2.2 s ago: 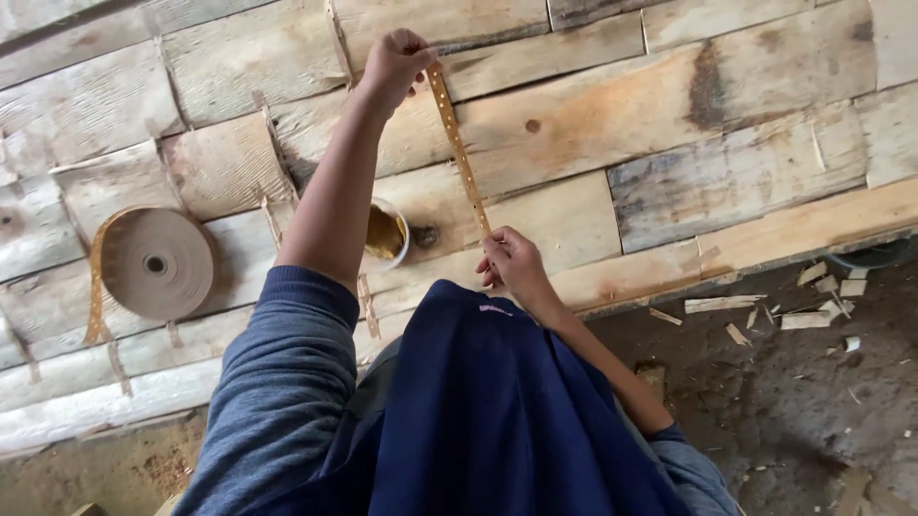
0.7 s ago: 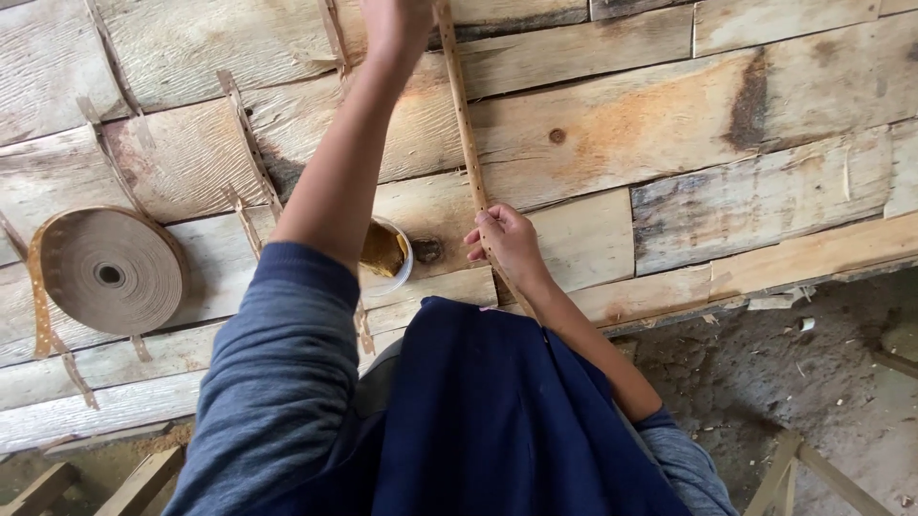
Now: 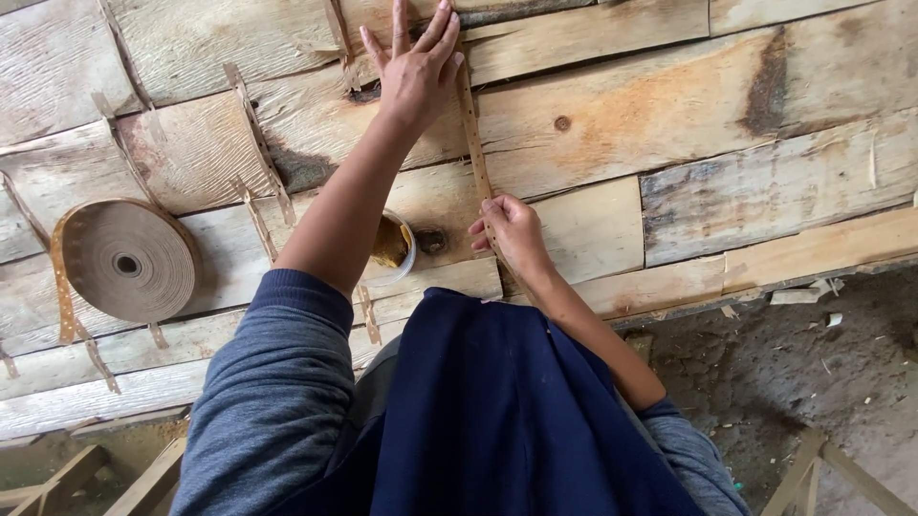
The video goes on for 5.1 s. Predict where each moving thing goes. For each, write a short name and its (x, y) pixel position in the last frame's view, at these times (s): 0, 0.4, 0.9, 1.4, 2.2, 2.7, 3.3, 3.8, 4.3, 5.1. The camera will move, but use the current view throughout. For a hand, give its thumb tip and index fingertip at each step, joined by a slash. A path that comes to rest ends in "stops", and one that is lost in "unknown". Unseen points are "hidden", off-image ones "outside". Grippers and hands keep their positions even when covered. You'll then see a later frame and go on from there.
strip of brown perforated paper tape: (475, 146) (475, 149) (476, 148) (483, 172) (486, 189) (485, 193) (486, 197) (490, 222) (483, 196) (500, 239)
left hand: (458, 56)/(458, 16) (463, 61)/(457, 18) (465, 63)/(465, 16) (485, 144)/(484, 97) (488, 151)/(487, 104) (485, 151)/(484, 104) (486, 152)/(482, 104) (488, 159)/(478, 116) (500, 232)/(497, 192) (505, 233)/(503, 193)
right hand: (484, 201)/(482, 218) (482, 202)/(480, 219) (483, 201)/(480, 221) (485, 199)/(485, 221) (501, 261)/(498, 275) (501, 265)/(501, 280) (497, 269)/(496, 292) (501, 275)/(499, 297) (501, 275)/(500, 295) (512, 302)/(517, 323)

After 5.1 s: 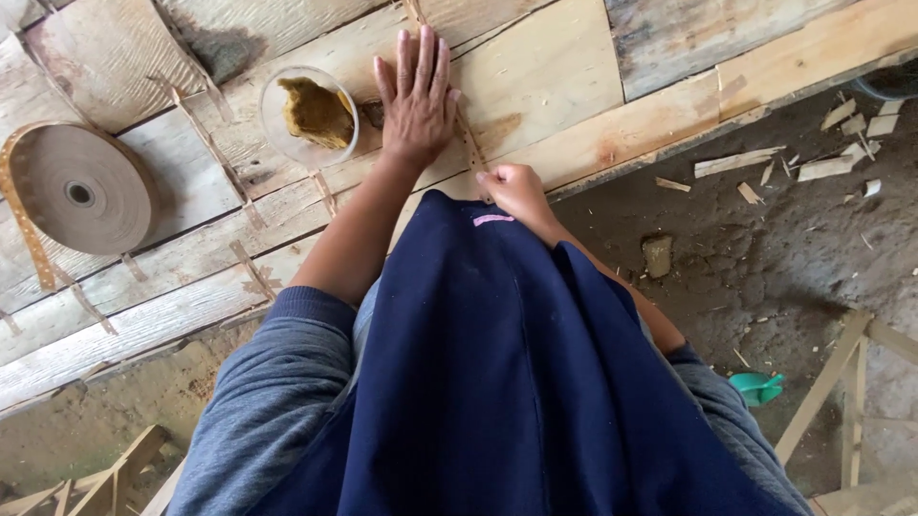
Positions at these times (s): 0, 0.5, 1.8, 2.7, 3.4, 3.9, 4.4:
strip of brown perforated paper tape: (453, 100) (455, 109) (437, 69) (435, 66) (407, 5) outside outside
left hand: (458, 93)/(445, 41) (460, 91)/(443, 39) (490, 167)/(462, 94) (497, 185)/(463, 96) (472, 77)/(428, 22) outside outside
right hand: (482, 175)/(491, 197) (475, 174)/(480, 202) (487, 187)/(491, 207) (488, 189)/(493, 199) outside outside outside

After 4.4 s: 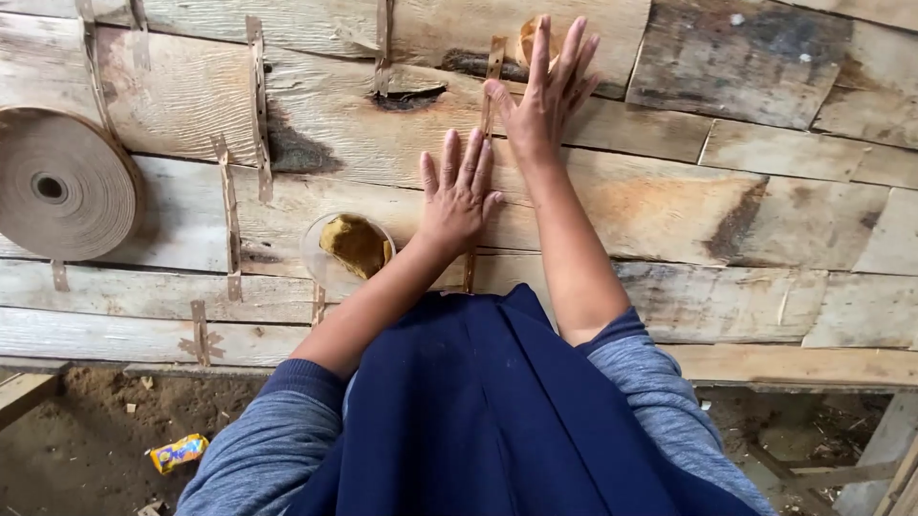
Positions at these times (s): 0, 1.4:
right hand: (488, 80)/(544, 21) (509, 1)/outside

